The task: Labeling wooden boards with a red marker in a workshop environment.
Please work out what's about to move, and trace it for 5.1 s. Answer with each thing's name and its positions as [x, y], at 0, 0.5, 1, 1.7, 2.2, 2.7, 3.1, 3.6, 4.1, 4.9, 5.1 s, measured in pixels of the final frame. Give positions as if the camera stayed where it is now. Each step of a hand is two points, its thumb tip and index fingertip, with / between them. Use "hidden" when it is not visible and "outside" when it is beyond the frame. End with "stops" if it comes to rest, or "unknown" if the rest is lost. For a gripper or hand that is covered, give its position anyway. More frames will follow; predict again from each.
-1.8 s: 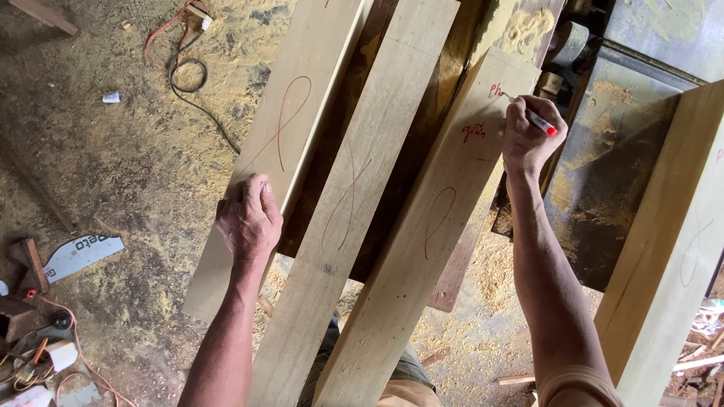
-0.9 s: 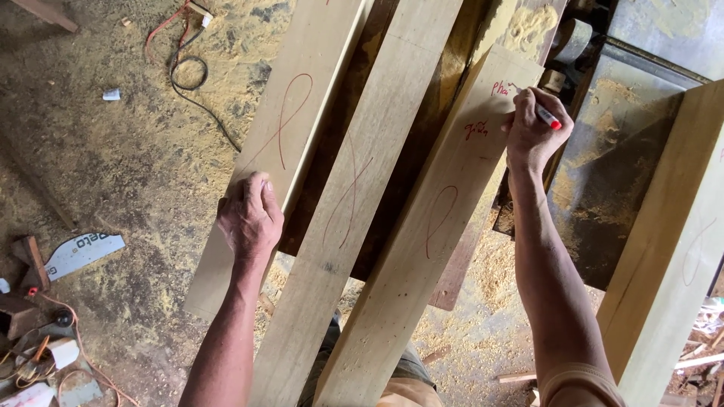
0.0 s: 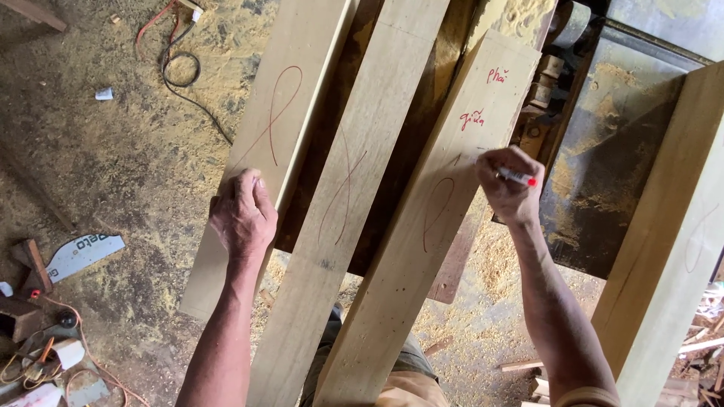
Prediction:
left hand: [258, 180]/[258, 173] [258, 179]/[258, 172] [258, 179]/[257, 172] [257, 194]/[267, 199] [278, 179]/[282, 173] [274, 177]/[277, 169] stops
right hand: [481, 159]/[479, 159] [487, 155]/[488, 154] [476, 159]/[471, 166] [372, 358]/[379, 328] [381, 136]/[380, 141] [389, 67]/[388, 64] [375, 107]/[377, 104] [378, 81]/[381, 78] [375, 82]/[374, 82] [388, 62]/[391, 58] [389, 75]/[388, 73]

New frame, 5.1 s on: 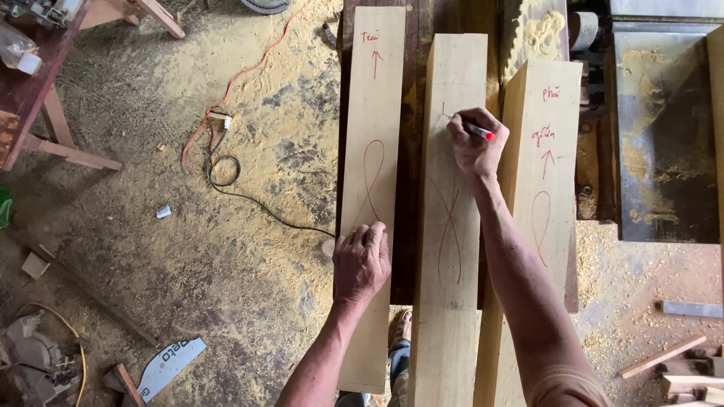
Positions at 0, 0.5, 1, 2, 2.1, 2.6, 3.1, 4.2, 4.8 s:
right hand: [453, 118]/[453, 117] [453, 117]/[453, 115] [463, 116]/[462, 114] [448, 144]/[447, 145] [452, 133]/[454, 132] [451, 134]/[450, 131] [454, 133]/[454, 132] [460, 130]/[460, 128] [463, 132]/[463, 130]

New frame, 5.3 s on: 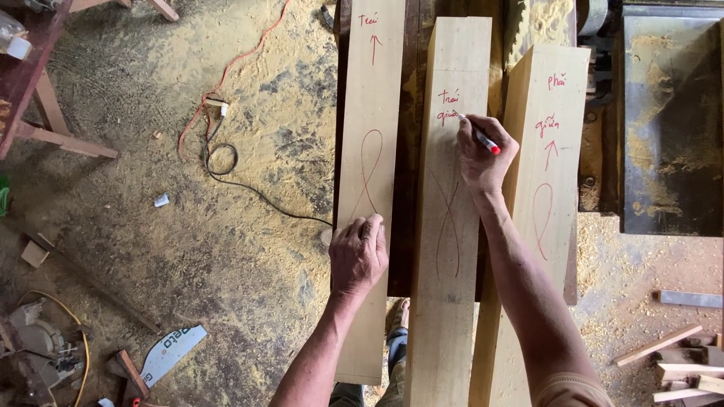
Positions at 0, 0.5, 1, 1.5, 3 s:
left hand: [382, 227]/[381, 219] [381, 226]/[381, 219] [383, 226]/[382, 220] [383, 227]/[382, 221] outside
right hand: [461, 120]/[462, 117] [460, 115]/[461, 112] [460, 154]/[460, 150] [459, 151]/[458, 147] outside

